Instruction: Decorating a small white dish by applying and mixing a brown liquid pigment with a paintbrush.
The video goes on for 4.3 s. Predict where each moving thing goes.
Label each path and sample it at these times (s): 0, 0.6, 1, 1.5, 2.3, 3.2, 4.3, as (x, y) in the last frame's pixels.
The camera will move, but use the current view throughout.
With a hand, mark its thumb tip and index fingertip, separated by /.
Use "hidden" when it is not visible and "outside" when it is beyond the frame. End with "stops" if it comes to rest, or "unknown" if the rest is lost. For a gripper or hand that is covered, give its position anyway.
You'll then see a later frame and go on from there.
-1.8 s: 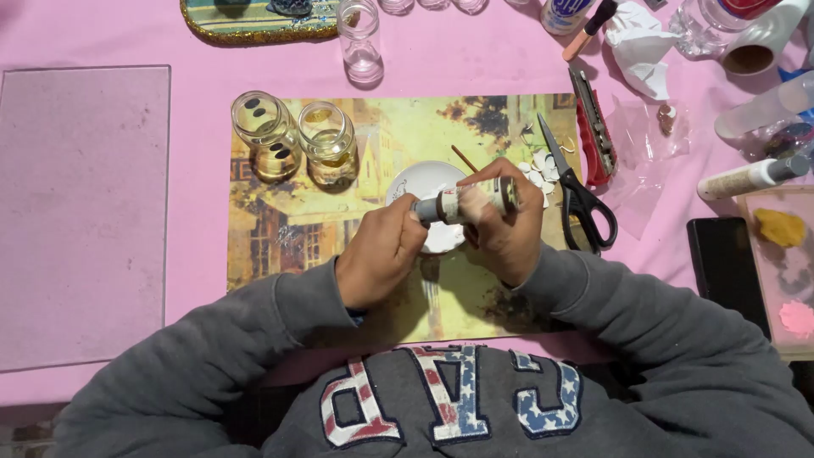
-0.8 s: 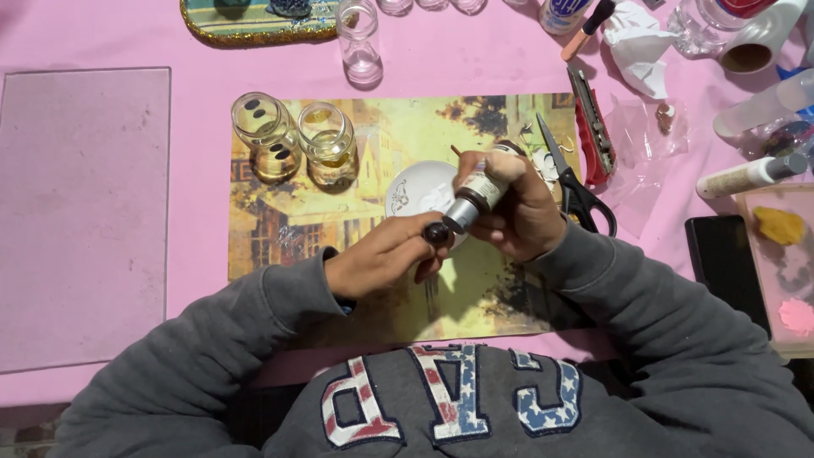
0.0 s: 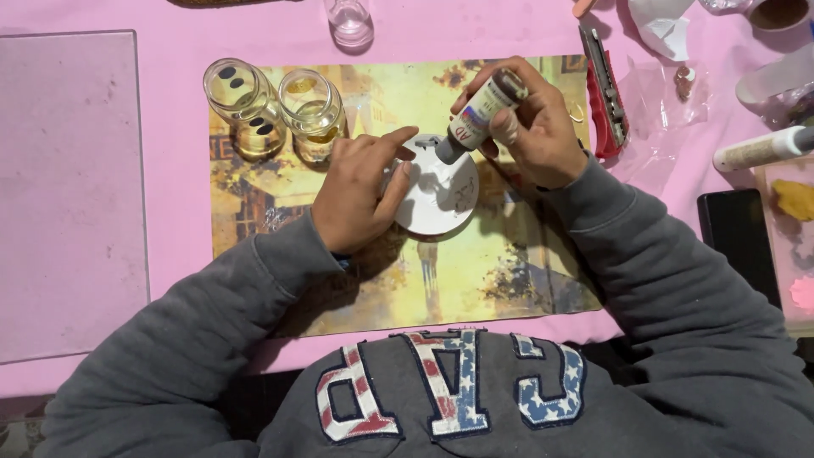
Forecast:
brown paint bottle with white label: (487, 108) (471, 120) (461, 102) (457, 108) (456, 113) (461, 121) (461, 118)
left hand: (409, 168)/(415, 131) (411, 170)/(418, 156) (416, 146)/(416, 140) (409, 145)/(409, 142) (411, 147)/(407, 149) (417, 150)/(413, 152) (422, 159)/(419, 146)
right hand: (496, 119)/(473, 89) (485, 124)/(454, 101) (461, 113)/(441, 86) (456, 121)/(442, 93) (452, 121)/(445, 101) (442, 142)/(444, 125) (439, 135)/(442, 122)

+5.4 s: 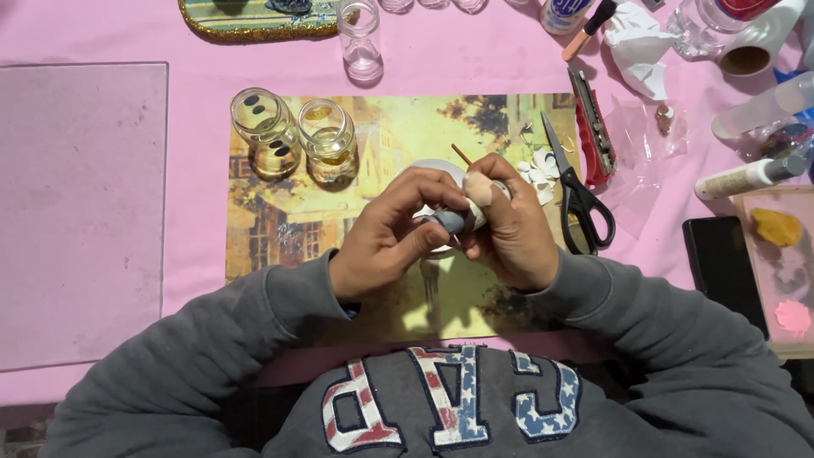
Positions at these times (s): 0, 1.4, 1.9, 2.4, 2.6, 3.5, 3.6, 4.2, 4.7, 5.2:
brown paint bottle with white label: (483, 204) (443, 274) (430, 271) (442, 256) (451, 257) (438, 253) (441, 257) (436, 243) stops
gray bottle cap: (449, 223) hidden (462, 264) (515, 137) (506, 138) (503, 145) stops
thin wooden paintbrush: (464, 159) (464, 159) (464, 159) (464, 159) (464, 159) (536, 207) (554, 198) (609, 283) (611, 282) (609, 228)
left hand: (444, 228)/(461, 196) (441, 284)/(429, 259) (453, 329)/(417, 322) (478, 292)/(460, 277) (469, 285)/(470, 245) (469, 276)/(445, 232) (471, 279)/(443, 236) (441, 230)/(432, 219) (444, 232)/(430, 220) (430, 229)/(428, 216)
right hand: (468, 175)/(467, 182) (442, 239)/(479, 269) (477, 264)/(443, 249) (507, 138)/(510, 120) (501, 144)/(506, 129) (543, 157)/(520, 161) (600, 180)/(559, 165) (641, 300)/(582, 277) (594, 289)/(553, 271) (609, 253)/(585, 229)

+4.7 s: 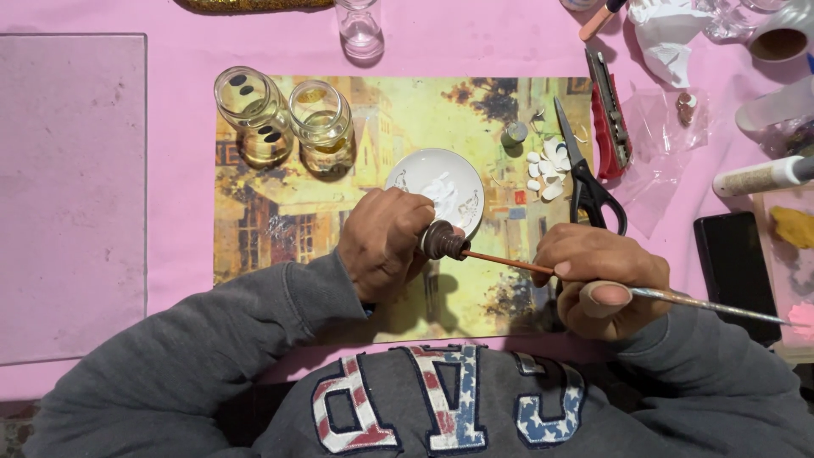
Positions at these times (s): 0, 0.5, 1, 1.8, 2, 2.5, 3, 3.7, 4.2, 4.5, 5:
brown paint bottle with white label: (438, 239) (436, 238) (450, 343) (449, 329) stops
thin wooden paintbrush: (630, 289) (630, 229) (551, 181) (529, 182) (524, 180) (523, 177) (525, 177) (524, 176) (524, 182) stops
left hand: (446, 226)/(431, 213) (431, 222)/(430, 209) (456, 323)/(460, 311) (452, 318)/(462, 302) (450, 318)/(458, 303) stops
right hand: (610, 296)/(563, 272) (628, 256)/(601, 227) (530, 172)/(517, 182) (494, 177)/(483, 187) (500, 172)/(488, 181) (500, 172)/(487, 179) (502, 170)/(486, 177) (500, 172)/(488, 180) (496, 182)/(483, 189) stops

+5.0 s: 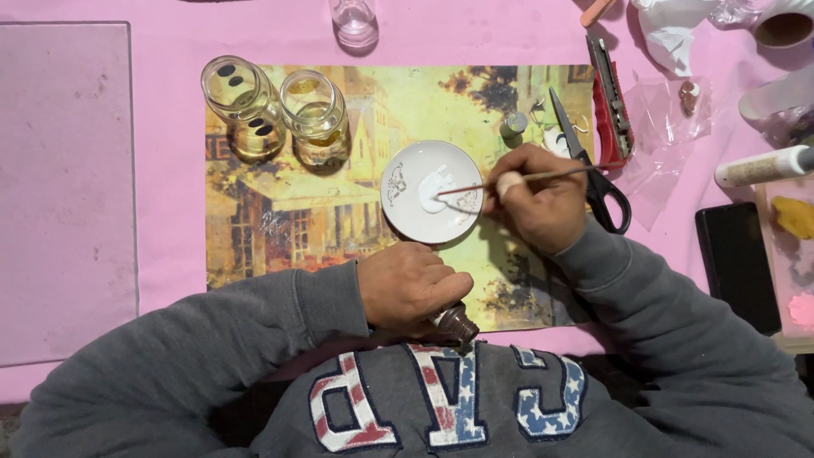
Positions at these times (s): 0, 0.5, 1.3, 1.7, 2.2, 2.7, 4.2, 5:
brown paint bottle with white label: (450, 321) (450, 319) (449, 318) (451, 314) (451, 301) stops
thin wooden paintbrush: (524, 179) (532, 168) (531, 169) (531, 167) (517, 180) (518, 181) (518, 144) (515, 142)
left hand: (449, 308)/(457, 293) (449, 310)/(457, 292) (448, 311)/(458, 293) (448, 311)/(457, 290) (447, 299)/(455, 277) stops
right hand: (497, 177)/(484, 185) (503, 162)/(490, 171) (505, 167)/(493, 177) (501, 165)/(489, 173) (489, 179)/(479, 187) (490, 179)/(483, 188) (498, 135)/(509, 157) (505, 137)/(503, 140)

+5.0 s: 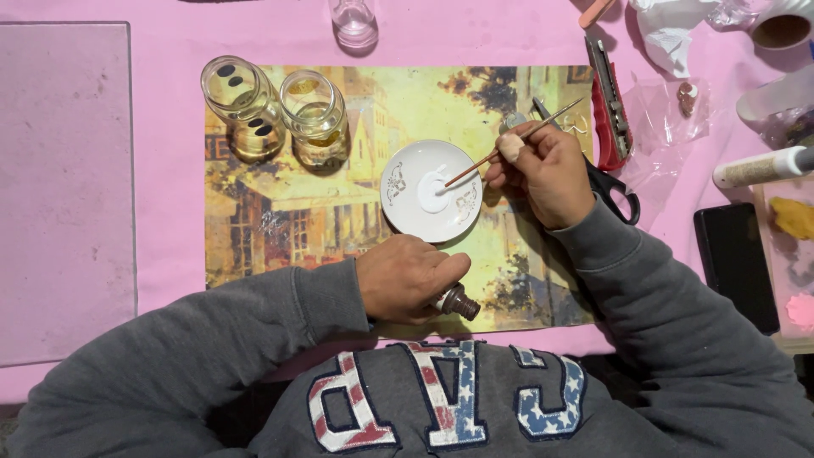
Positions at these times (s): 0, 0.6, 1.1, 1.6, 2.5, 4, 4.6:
brown paint bottle with white label: (452, 300) (452, 300) (452, 300) (452, 301) (450, 301) (451, 298) (429, 244)
thin wooden paintbrush: (514, 142) (514, 141) (512, 142) (520, 139) (515, 144) (527, 133) (623, 173)
left hand: (447, 295)/(456, 277) (444, 297)/(454, 276) (444, 295)/(453, 277) (445, 297)/(454, 275) (446, 297)/(454, 276) (448, 296)/(452, 274) (441, 252)/(423, 234)
right hand: (504, 138)/(501, 141) (504, 136)/(502, 140) (502, 137)/(501, 143) (508, 135)/(506, 139) (503, 138)/(502, 144) (510, 142)/(507, 138) (616, 170)/(616, 170)

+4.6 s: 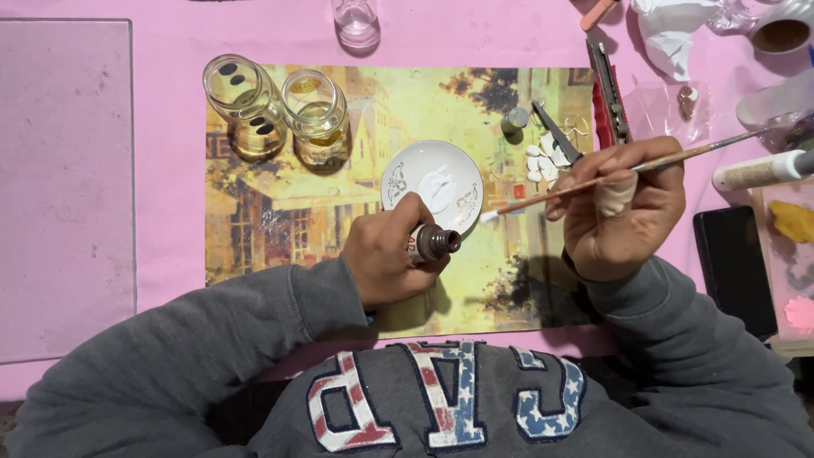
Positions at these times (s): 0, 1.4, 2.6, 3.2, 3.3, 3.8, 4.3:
brown paint bottle with white label: (429, 243) (430, 247) (424, 256) (453, 304) stops
thin wooden paintbrush: (623, 173) (596, 232) (526, 154) (526, 147) (509, 159) (517, 149) (524, 141)
left hand: (441, 252)/(423, 233) (444, 245)/(427, 234) (452, 246)/(435, 239) (454, 318)/(465, 285) stops
right hand: (617, 170)/(616, 170) (550, 230)/(555, 235) (498, 154)/(498, 161) (501, 145)/(501, 148) (487, 159)/(488, 161) (488, 148)/(494, 154) (500, 137)/(503, 142)

